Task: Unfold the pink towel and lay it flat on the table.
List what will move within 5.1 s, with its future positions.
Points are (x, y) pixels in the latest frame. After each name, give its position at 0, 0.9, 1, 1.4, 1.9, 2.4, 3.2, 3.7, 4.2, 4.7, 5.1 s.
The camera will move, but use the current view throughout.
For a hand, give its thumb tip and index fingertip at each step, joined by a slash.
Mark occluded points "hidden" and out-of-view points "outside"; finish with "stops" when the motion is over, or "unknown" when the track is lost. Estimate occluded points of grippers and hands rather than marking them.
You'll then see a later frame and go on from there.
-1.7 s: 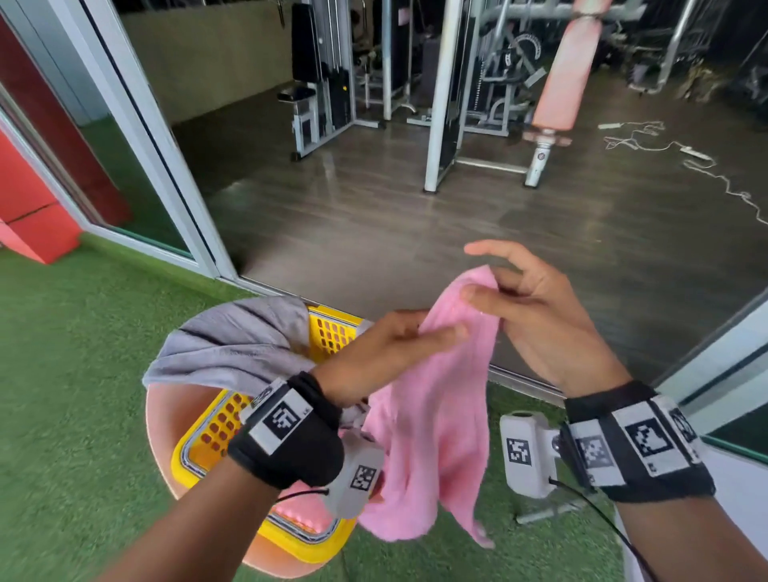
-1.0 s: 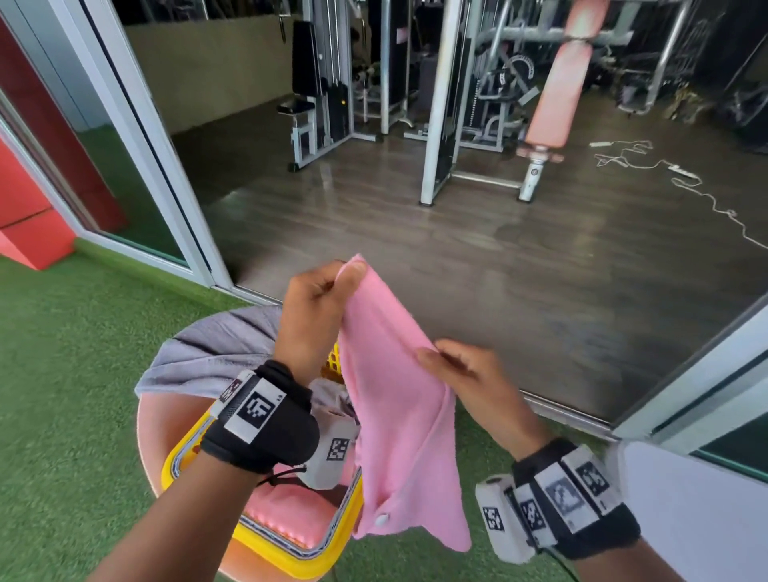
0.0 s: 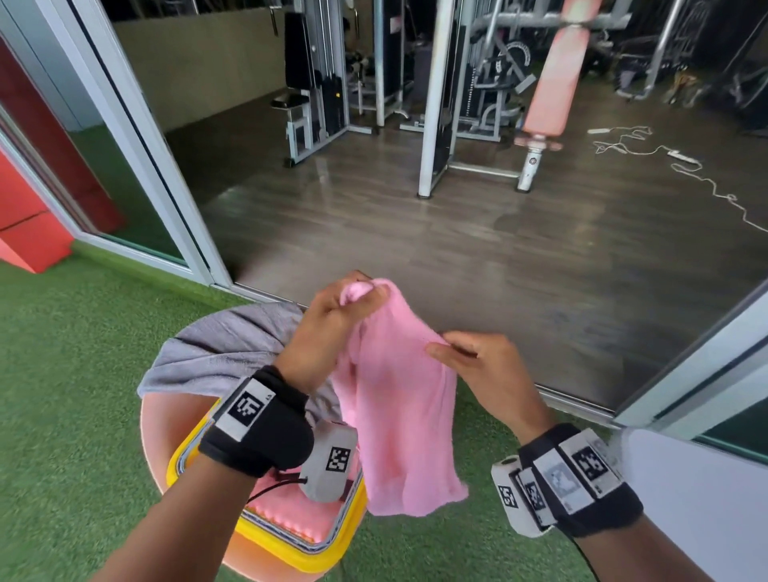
pink towel: (402, 402) (411, 397) (411, 399) (409, 395) (395, 431) (378, 475) (381, 472) (497, 478) (614, 482) outside outside
left hand: (389, 293)/(378, 308) (371, 291)/(369, 282) (371, 302)/(365, 297) (377, 312)/(367, 304) (398, 377)/(382, 374) (375, 512)/(373, 515) (391, 515)/(387, 519) (506, 514)/(498, 510) (649, 427)/(641, 428) outside outside
right hand: (427, 348)/(440, 369) (428, 339)/(454, 365) (437, 326)/(456, 352) (435, 344)/(459, 369) (424, 372)/(425, 368) (379, 464)/(398, 428) (406, 419)/(403, 413) (508, 427)/(503, 399) (653, 429)/(629, 403) outside/(747, 476) outside

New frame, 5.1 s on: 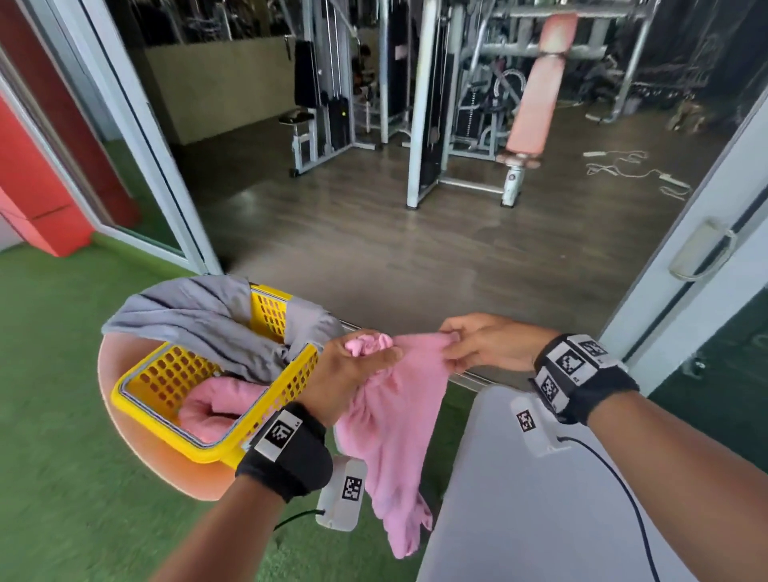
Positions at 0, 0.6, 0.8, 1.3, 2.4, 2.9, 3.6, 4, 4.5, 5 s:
pink towel: (396, 420) (386, 403) (389, 432) (566, 571) (568, 570) outside outside outside outside outside
left hand: (397, 354)/(390, 353) (233, 408)/(228, 443) (286, 550)/outside outside outside outside outside unknown
right hand: (443, 358)/(442, 350) (473, 274)/(466, 264) (463, 297)/(446, 294) (726, 469)/(725, 467) (674, 514)/(677, 510) outside outside outside outside outside

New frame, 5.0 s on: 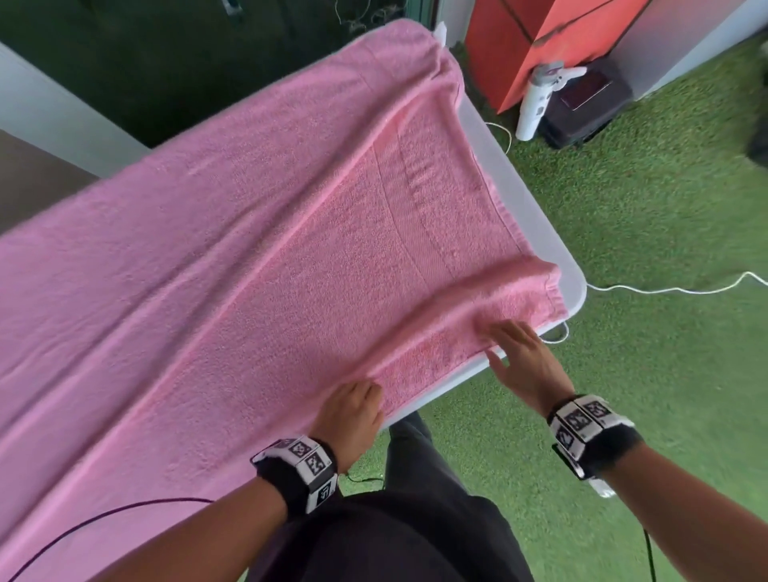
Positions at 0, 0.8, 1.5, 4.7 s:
pink towel: (210, 300) (188, 368) (99, 408) (407, 207)
left hand: (381, 425)/(380, 408) (366, 460)/(376, 447) outside unknown
right hand: (489, 354)/(481, 331) (467, 419)/(458, 411) (172, 570)/(161, 545) unknown

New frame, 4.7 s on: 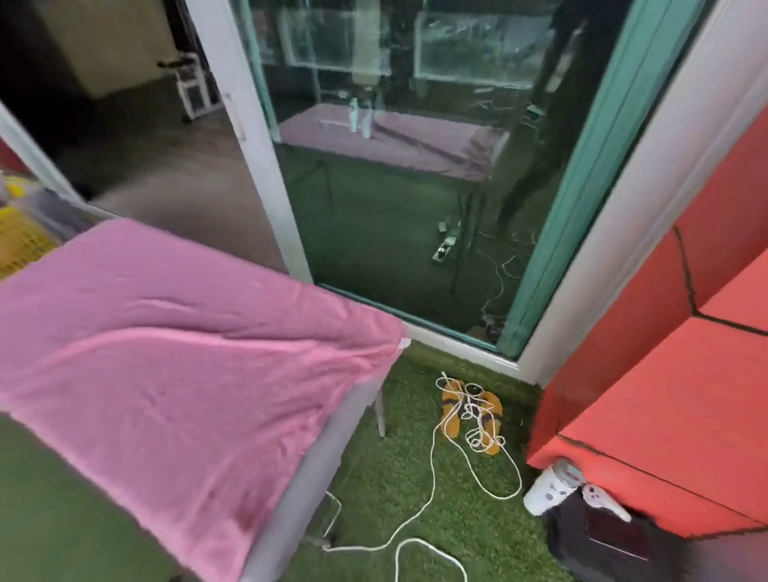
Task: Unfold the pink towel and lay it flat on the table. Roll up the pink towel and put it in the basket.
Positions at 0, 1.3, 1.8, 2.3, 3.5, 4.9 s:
pink towel: (180, 354) (198, 325) (206, 316) (211, 319) (213, 315) (210, 328)

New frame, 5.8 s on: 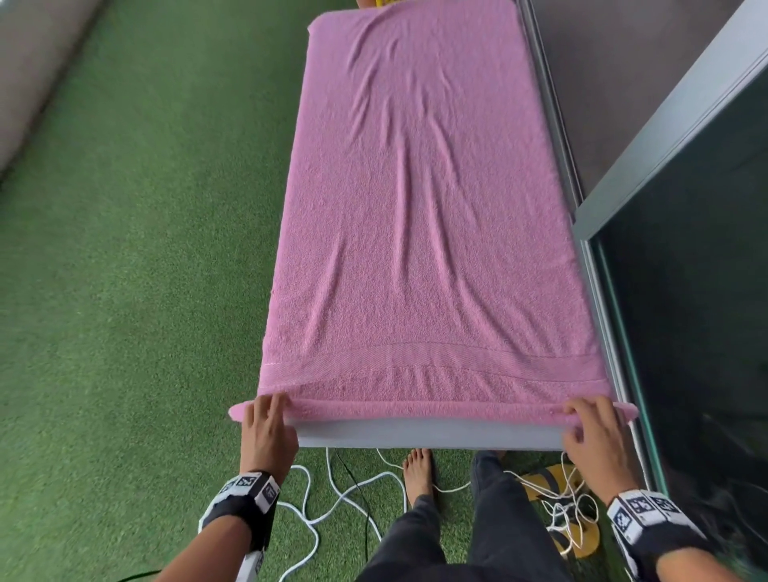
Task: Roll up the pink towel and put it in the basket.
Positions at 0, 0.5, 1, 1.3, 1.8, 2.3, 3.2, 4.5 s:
pink towel: (426, 216) (425, 209) (427, 206) (425, 201) (426, 193) (427, 176) (430, 210) (429, 194)
left hand: (283, 434)/(287, 410) (283, 412)/(281, 429) (292, 425)/(295, 397) (291, 388)/(293, 392) (292, 391)/(298, 367) (289, 350)/(295, 342) (285, 428)/(298, 422) (285, 381)/(293, 367)
right hand: (575, 441)/(565, 420) (594, 414)/(589, 437) (574, 434)/(567, 412) (579, 396)/(566, 392) (573, 396)/(561, 373) (562, 365)/(559, 355) (582, 418)/(569, 409) (577, 383)/(572, 378)

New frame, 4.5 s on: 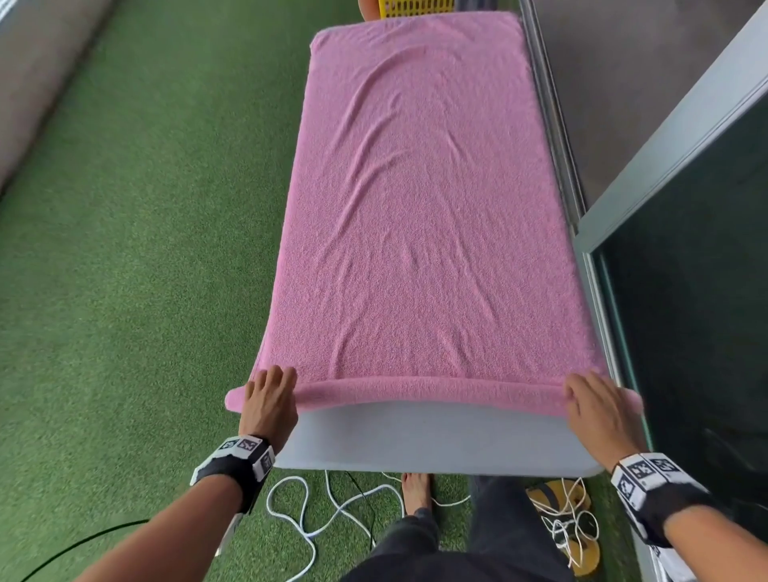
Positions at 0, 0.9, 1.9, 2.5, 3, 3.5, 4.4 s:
pink towel: (428, 216) (429, 199) (433, 271) (428, 250) (427, 234) (428, 228) (428, 295)
left hand: (282, 403)/(290, 389) (292, 381)/(303, 363) (303, 446)/(300, 464) (296, 423)/(306, 416) (306, 425)/(307, 391) (306, 406)/(311, 373) (301, 454)/(303, 457)
right hand: (577, 409)/(571, 405) (569, 390)/(562, 373) (590, 455)/(574, 455) (578, 432)/(570, 417) (565, 429)/(562, 386) (558, 401)/(555, 368) (576, 444)/(563, 427)

